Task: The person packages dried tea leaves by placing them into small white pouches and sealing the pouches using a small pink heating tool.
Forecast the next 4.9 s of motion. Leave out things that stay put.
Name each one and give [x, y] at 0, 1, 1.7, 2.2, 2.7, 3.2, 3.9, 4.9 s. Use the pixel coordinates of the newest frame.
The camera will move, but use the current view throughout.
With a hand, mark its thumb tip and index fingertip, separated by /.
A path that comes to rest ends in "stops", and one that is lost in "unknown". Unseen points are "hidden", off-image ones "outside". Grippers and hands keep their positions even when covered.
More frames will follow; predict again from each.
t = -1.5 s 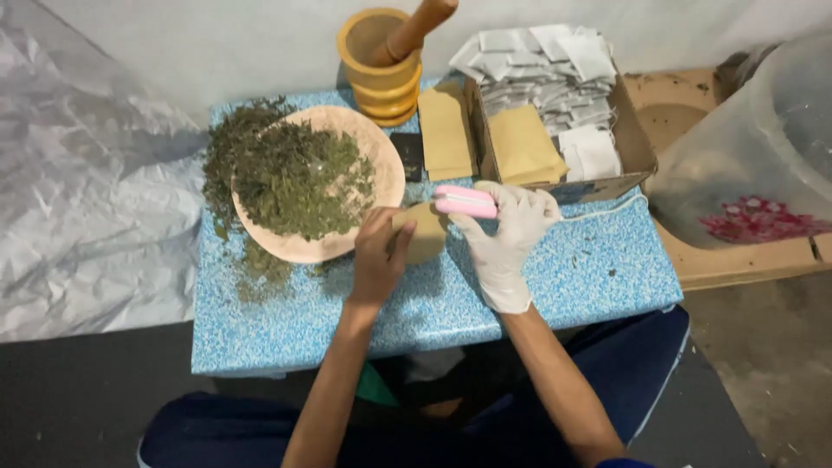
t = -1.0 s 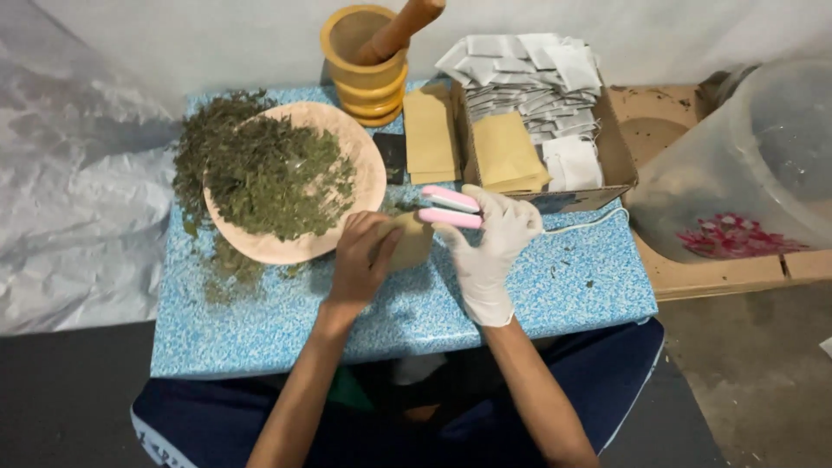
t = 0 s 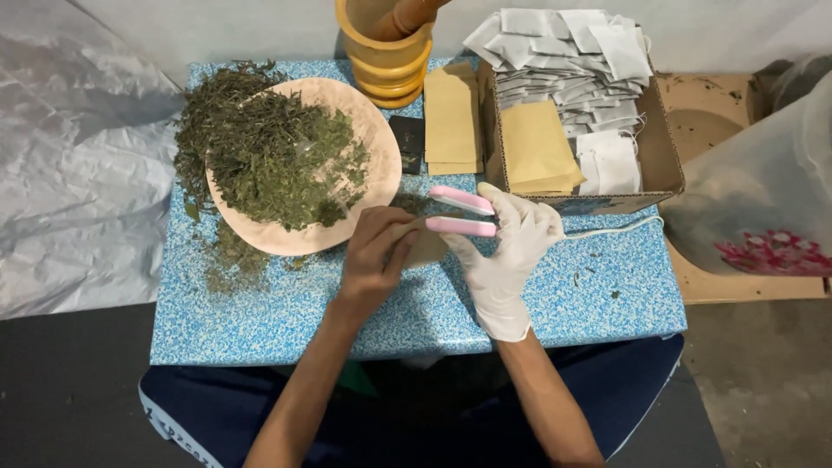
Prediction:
small pink heat sealer: [465, 213] [469, 210] [447, 226] [443, 234] [446, 234] [448, 234] [447, 233] [437, 244]
brown paper pouch: [424, 244] [416, 232] [424, 238] [422, 248] [426, 249] [421, 249] [420, 261] [420, 258]
left hand: [414, 225]/[422, 229] [407, 222]/[406, 236] [417, 229]/[421, 233] [426, 234]/[426, 229] [429, 239]/[427, 231] [418, 232]/[425, 225] [399, 236]/[427, 231] [420, 258]/[432, 232]
right hand: [432, 233]/[479, 185] [436, 226]/[488, 181] [412, 245]/[456, 196] [414, 252]/[453, 217] [418, 251]/[454, 218] [418, 247]/[457, 218] [416, 245]/[454, 219] [405, 257]/[440, 228]

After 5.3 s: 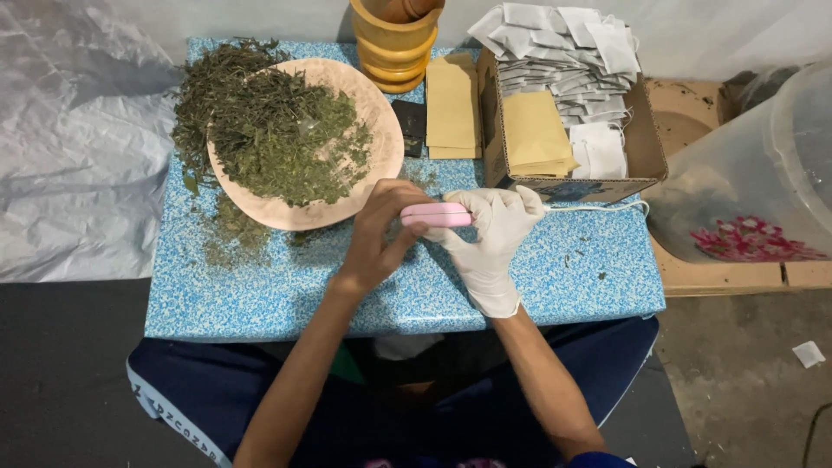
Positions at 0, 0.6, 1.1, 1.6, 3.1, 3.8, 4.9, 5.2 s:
small pink heat sealer: [438, 216] [438, 213] [448, 207] [451, 208] [464, 205] [472, 203] [455, 215] [449, 216]
brown paper pouch: hidden hidden hidden [426, 226] [426, 220] [423, 215] [401, 206] [414, 202]
left hand: [427, 224]/[438, 204] [430, 221]/[439, 200] [433, 215]/[439, 196] [428, 209]/[437, 204] [427, 205]/[432, 205] [418, 201]/[424, 202] [393, 194]/[389, 211] [404, 206]/[410, 201]
right hand: [417, 219]/[443, 201] [413, 230]/[444, 193] [421, 221]/[453, 196] [426, 224]/[458, 195] [438, 216]/[470, 195] [443, 209]/[478, 192] [432, 229]/[459, 195] [423, 237]/[452, 197]

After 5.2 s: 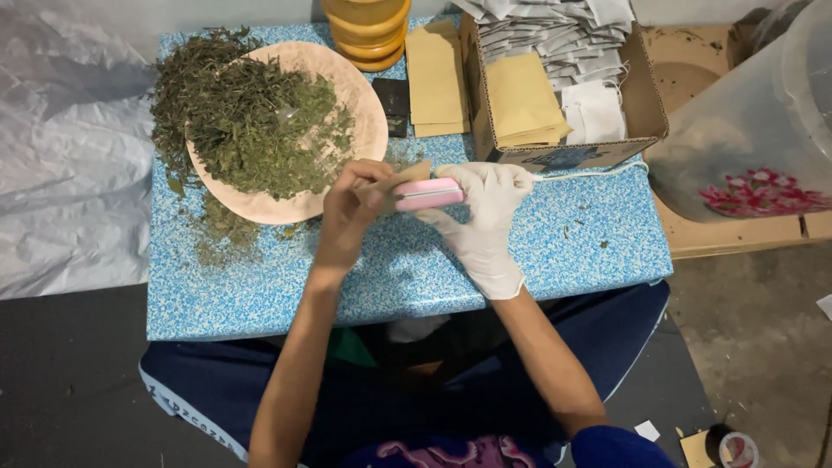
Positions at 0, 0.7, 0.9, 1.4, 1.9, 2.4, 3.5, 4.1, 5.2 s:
small pink heat sealer: [432, 195] [430, 203] [440, 192] [462, 175] [462, 173] [428, 186] [426, 196] [431, 192] [445, 188]
brown paper pouch: [397, 183] [387, 204] [387, 200] [395, 190] [399, 188] [409, 190] [409, 211] stops
left hand: [386, 189]/[394, 183] [392, 197]/[390, 150] [378, 180]/[376, 158] [386, 177]/[382, 180] [397, 179]/[386, 188] [415, 198]/[401, 192] [413, 199]/[422, 193] stops
right hand: [406, 219]/[434, 175] [400, 233]/[427, 180] [414, 214]/[441, 171] [426, 187]/[469, 149] [429, 191]/[472, 142] [398, 200]/[436, 158] [396, 211]/[431, 175] [406, 210]/[439, 175] [417, 201]/[453, 173]

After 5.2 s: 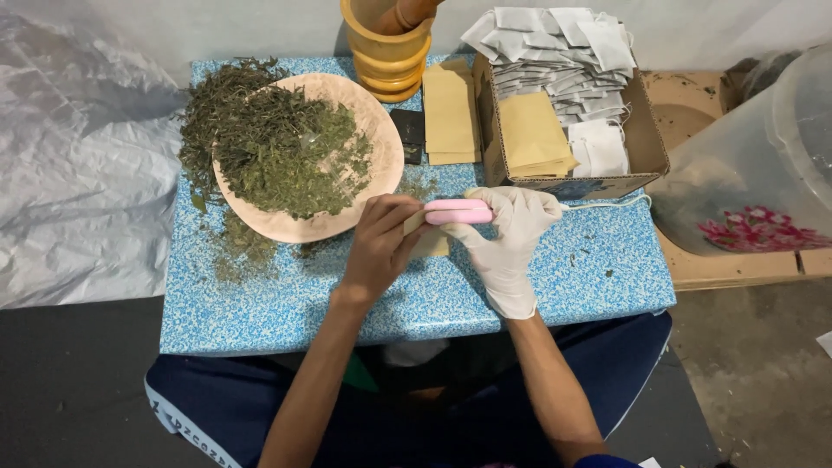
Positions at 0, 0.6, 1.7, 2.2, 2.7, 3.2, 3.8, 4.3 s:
small pink heat sealer: [460, 212] [470, 210] [497, 201] [468, 215] [451, 215] [454, 216] [476, 199] [444, 212]
brown paper pouch: [428, 234] [428, 234] [399, 218] [397, 217] [429, 259] [435, 258] [415, 211] [426, 212]
left hand: [430, 220]/[430, 214] [425, 220]/[425, 216] [395, 206]/[398, 220] [397, 205]/[390, 218] [422, 244]/[427, 214] [431, 244]/[431, 233] [403, 205]/[396, 193] [428, 220]/[414, 209]
right hand: [434, 223]/[468, 198] [445, 223]/[476, 196] [469, 222]/[503, 181] [438, 239]/[471, 181] [424, 239]/[456, 183] [426, 241]/[456, 185] [443, 215]/[485, 172] [416, 230]/[452, 184]

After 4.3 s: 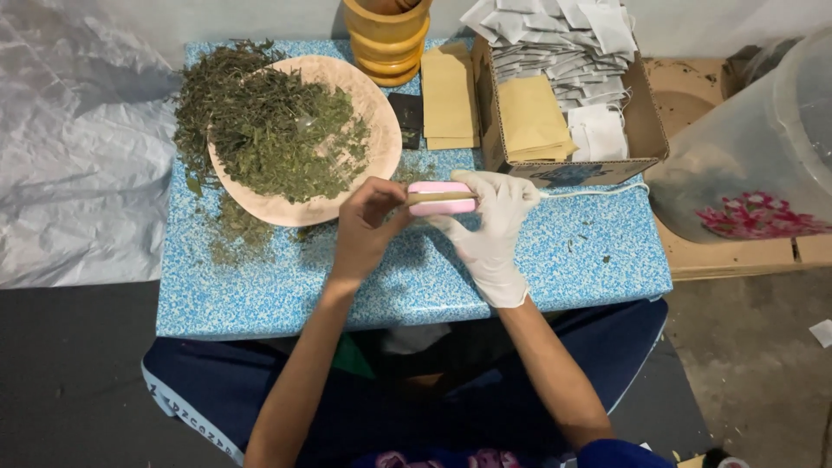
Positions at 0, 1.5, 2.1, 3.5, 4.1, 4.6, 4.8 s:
small pink heat sealer: [445, 199] [454, 201] [462, 197] [518, 184] [445, 228] [455, 238] [466, 222]
brown paper pouch: [426, 200] [427, 222] [429, 217] [379, 193] [372, 189] [414, 193] [455, 185]
left hand: [429, 208]/[414, 197] [428, 209]/[437, 205] [428, 209]/[435, 204] [361, 187]/[377, 193] [359, 179]/[366, 198] [401, 183]/[393, 209] [448, 175]/[443, 176]
right hand: [416, 217]/[453, 171] [424, 209]/[454, 193] [434, 204]/[461, 186] [497, 188]/[515, 184] [414, 263]/[438, 209] [442, 250]/[458, 219] [466, 239]/[477, 207]

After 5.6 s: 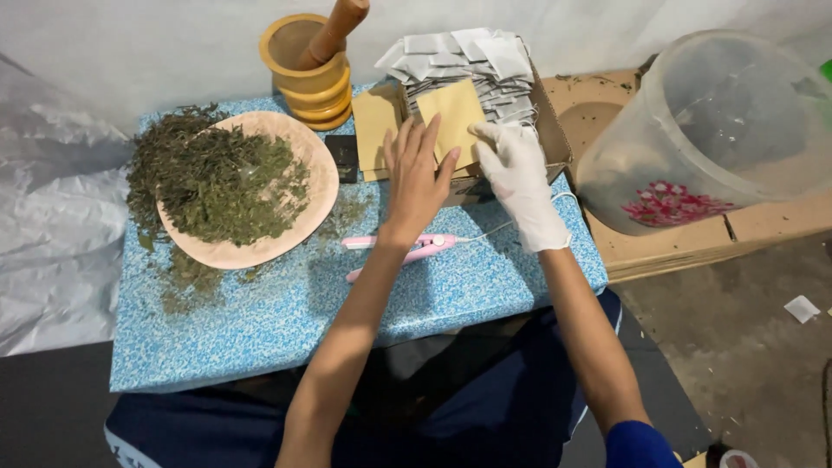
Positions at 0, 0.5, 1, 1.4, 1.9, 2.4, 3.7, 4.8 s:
small white tea pouch: hidden hidden [503, 128] [505, 132] [503, 134] [543, 133] [332, 202] [353, 220]
left hand: [458, 147]/[438, 116] [450, 144]/[435, 122] [525, 166]/[524, 132] [530, 162]/[521, 149] [534, 165]/[534, 130] [546, 139]/[552, 107] [340, 205]/[340, 196] [338, 206]/[342, 214]
right hand: [476, 148]/[471, 126] [511, 127]/[496, 110] [540, 138]/[545, 133] [534, 133]/[546, 89] [538, 127]/[546, 88] [549, 127]/[559, 118] [363, 223]/[359, 205] [376, 219]/[368, 198]

